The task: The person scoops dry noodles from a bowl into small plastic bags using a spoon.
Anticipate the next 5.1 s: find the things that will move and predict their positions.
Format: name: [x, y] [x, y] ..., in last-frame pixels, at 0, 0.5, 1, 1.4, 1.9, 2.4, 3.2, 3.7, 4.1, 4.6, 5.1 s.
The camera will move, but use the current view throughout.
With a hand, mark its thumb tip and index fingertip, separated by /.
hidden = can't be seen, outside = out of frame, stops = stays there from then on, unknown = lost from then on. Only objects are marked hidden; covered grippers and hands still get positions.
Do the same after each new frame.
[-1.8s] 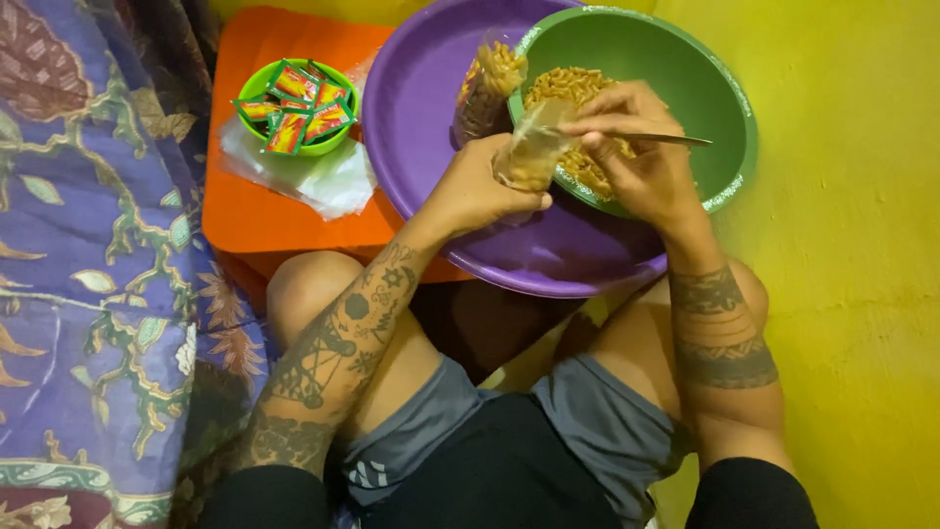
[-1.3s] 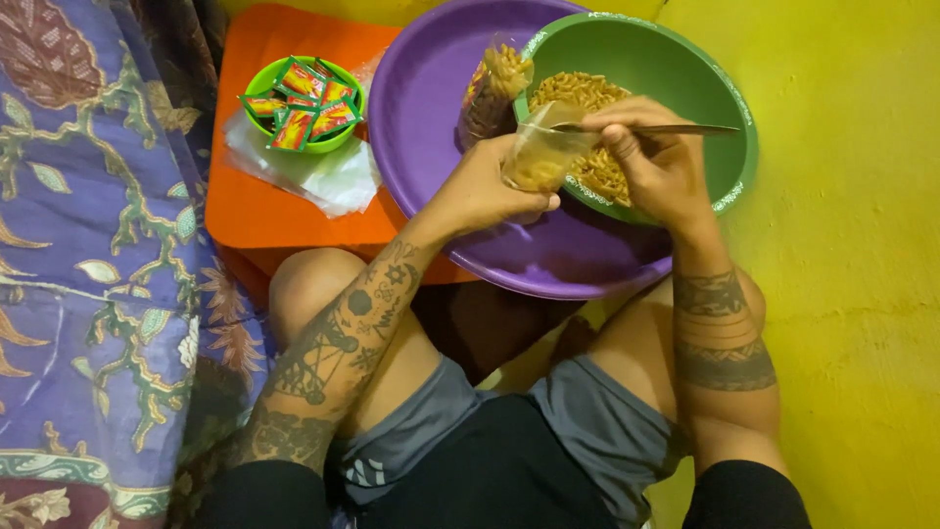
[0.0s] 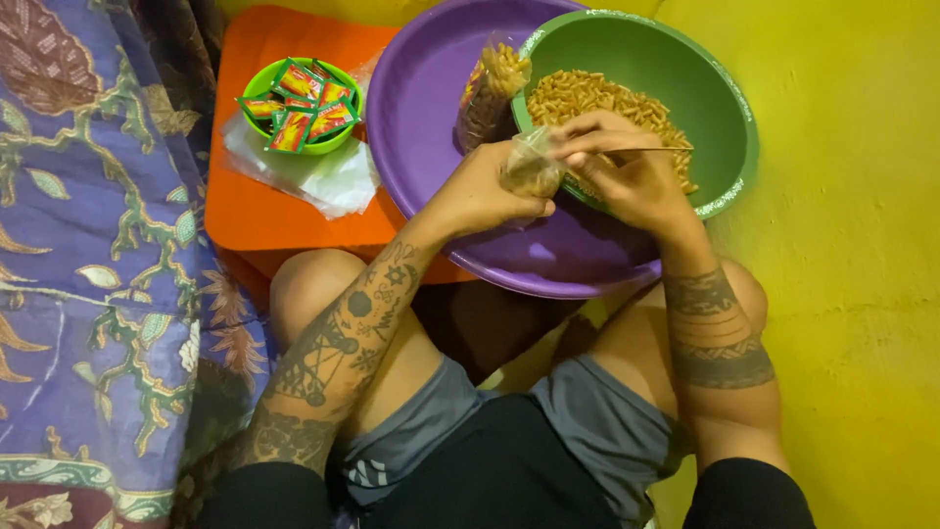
metal spoon: [599, 151] [601, 151] [653, 127] [646, 137] [640, 136] [626, 152] [660, 131] [615, 159] [626, 142] [655, 129] [670, 125]
partly filled clear plastic bag: [533, 163] [531, 163] [538, 156] [545, 154] [551, 173] [541, 165] [557, 170] [540, 162] [546, 175] [546, 168] [548, 166]
left hand: [553, 217]/[550, 180] [539, 213]/[541, 177] [533, 206]/[535, 167] [535, 205]/[529, 176] [537, 219]/[529, 183] [533, 208]/[522, 175] [541, 214]/[531, 180] [530, 208]/[518, 177] stops
right hand: [562, 157]/[553, 153] [565, 163]/[555, 153] [617, 127]/[619, 114] [589, 151]/[606, 145] [581, 148]/[597, 139] [572, 176]/[588, 168] [603, 133]/[615, 129] [570, 180]/[578, 167] [576, 162]/[599, 145] [602, 151]/[628, 140] [619, 134]/[640, 127]

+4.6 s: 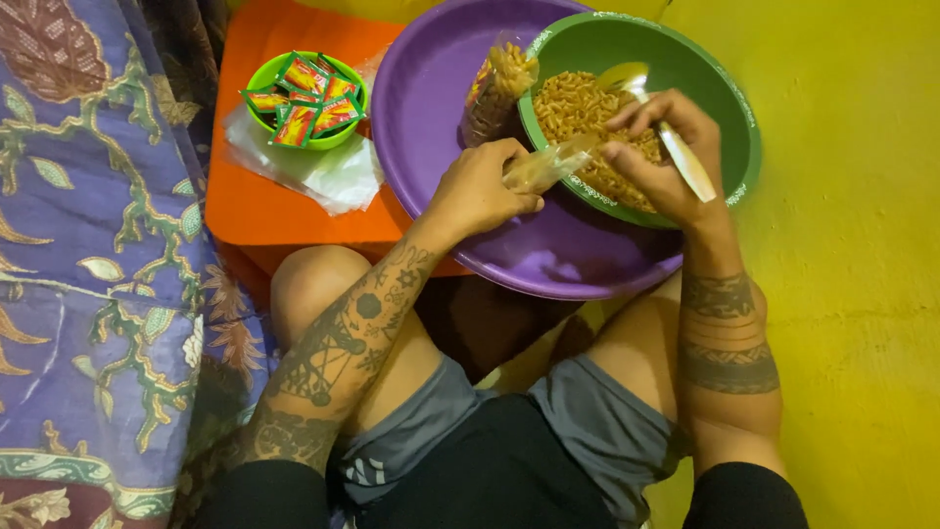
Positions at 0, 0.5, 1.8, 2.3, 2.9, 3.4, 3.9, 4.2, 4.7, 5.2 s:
metal spoon: [661, 128] [676, 124] [670, 132] [691, 120] [704, 112] [708, 104] [620, 137] [613, 153] [596, 171] [586, 172]
partly filled clear plastic bag: [549, 166] [551, 164] [519, 131] [533, 127] [542, 147] [544, 159] [546, 166] [544, 167] [546, 194] [529, 205]
left hand: [533, 209]/[524, 174] [533, 207]/[524, 175] [558, 158]/[550, 126] [546, 172]/[540, 129] [531, 183]/[523, 161] [523, 197]/[516, 166] [538, 207]/[529, 173] [552, 212]/[540, 180] [548, 235]/[537, 206] [535, 176]/[530, 173]
right hand: [607, 150]/[634, 139] [625, 133]/[646, 126] [664, 129]/[648, 144] [680, 115]/[663, 130] [691, 101]/[672, 118] [694, 94]/[673, 107] [599, 138]/[589, 143] [581, 153]/[568, 146] [574, 181]/[564, 177] [569, 185]/[560, 178]

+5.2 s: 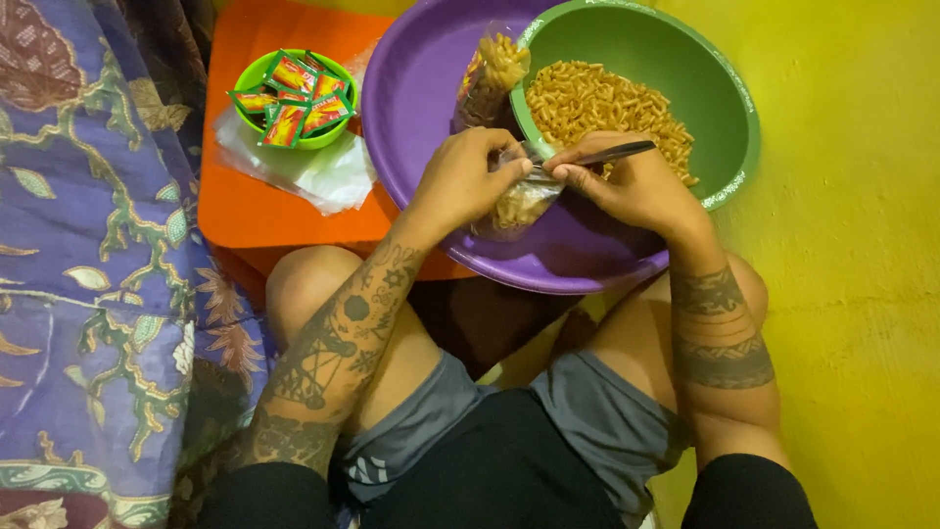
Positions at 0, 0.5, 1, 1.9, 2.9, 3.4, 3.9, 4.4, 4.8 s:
metal spoon: [576, 162] [567, 153] [557, 156] [561, 149] [553, 156] [549, 164] [543, 167] [537, 179] [542, 173]
left hand: [525, 167]/[520, 165] [508, 151]/[516, 156] [505, 151]/[512, 151] [497, 154]/[505, 151] [508, 164]/[520, 159] [507, 161]/[524, 157] [503, 158]/[526, 154] [510, 164]/[520, 148] [505, 168]/[526, 150]
right hand: [559, 176]/[550, 168] [566, 155]/[565, 150] [547, 167]/[544, 162] [566, 146]/[559, 143] [556, 157]/[549, 159] [544, 168]/[542, 170] [539, 170]/[535, 172] [531, 190]/[530, 179] [535, 181]/[533, 182]

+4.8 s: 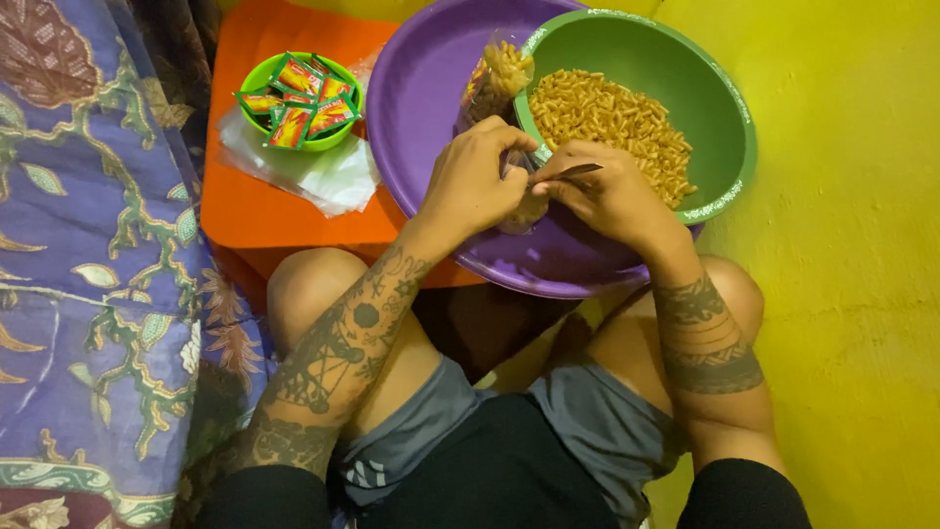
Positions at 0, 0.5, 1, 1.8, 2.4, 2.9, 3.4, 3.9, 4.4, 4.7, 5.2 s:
metal spoon: [546, 178] [549, 169] [564, 162] stops
left hand: [510, 173]/[531, 155] [508, 170]/[538, 159] [503, 167]/[537, 153] [509, 165]/[532, 159] [505, 160]/[527, 168] [502, 155]/[526, 162] [508, 165]/[529, 155] stops
right hand: [539, 186]/[538, 187] [544, 178]/[539, 175] [558, 165]/[546, 157] [577, 156]/[574, 155] [577, 158]/[575, 157] [571, 162]/[571, 158] [569, 156]/[567, 156] [572, 152]/[571, 152] [577, 153]/[578, 151] [566, 161]/[568, 155] [564, 166]/[565, 161]

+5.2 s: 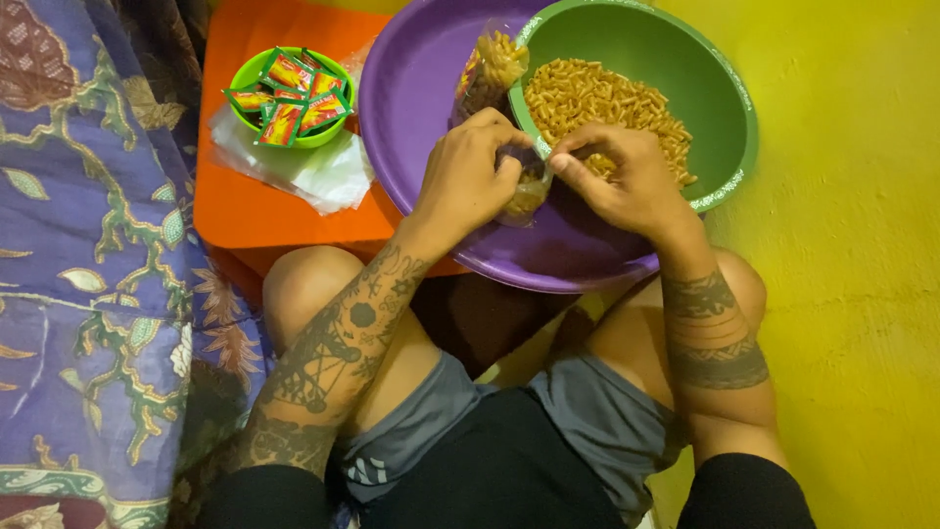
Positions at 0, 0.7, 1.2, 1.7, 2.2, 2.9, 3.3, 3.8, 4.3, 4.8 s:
partly filled clear plastic bag: [527, 190] [528, 190] [527, 191] [526, 191] [528, 190] [527, 191] [527, 191] [526, 192] [539, 192] [547, 192]
left hand: [502, 163]/[525, 149] [502, 163]/[524, 150] [502, 164]/[525, 151] [501, 164]/[526, 150] [504, 164]/[527, 150] [504, 163]/[527, 150] [502, 163]/[524, 150] [502, 164]/[524, 151] [518, 165]/[536, 154] [527, 165]/[545, 161]
right hand: [558, 160]/[559, 154] [565, 154]/[563, 152] [554, 160]/[556, 158] [555, 161]/[557, 155] [554, 161]/[555, 160] [571, 146]/[567, 147] [555, 159]/[553, 158] [557, 160]/[555, 160] stops

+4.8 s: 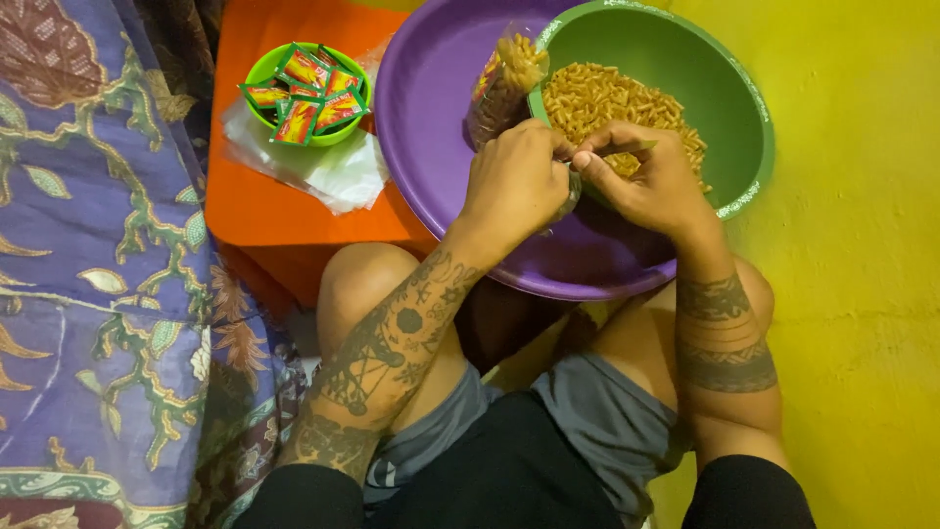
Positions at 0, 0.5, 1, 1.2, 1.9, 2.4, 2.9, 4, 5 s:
metal spoon: [579, 154] [580, 152] [582, 149] [579, 149] [584, 160] [579, 163] [583, 163] [592, 167] [577, 177]
partly filled clear plastic bag: [566, 195] [566, 197] [562, 193] [560, 194] [555, 198] [544, 192] stops
left hand: [547, 168]/[564, 164] [545, 164]/[560, 161] [538, 163]/[556, 157] [536, 165]/[554, 156] [534, 162]/[552, 156] [520, 175]/[539, 156] [528, 170]/[551, 152] stops
right hand: [583, 159]/[583, 157] [578, 159]/[578, 157] [578, 153]/[580, 154] [578, 156]/[579, 156] [574, 166]/[573, 164] [569, 171]/[565, 170] [566, 171]/[564, 168] [572, 172]/[568, 168] [566, 183]/[563, 179]

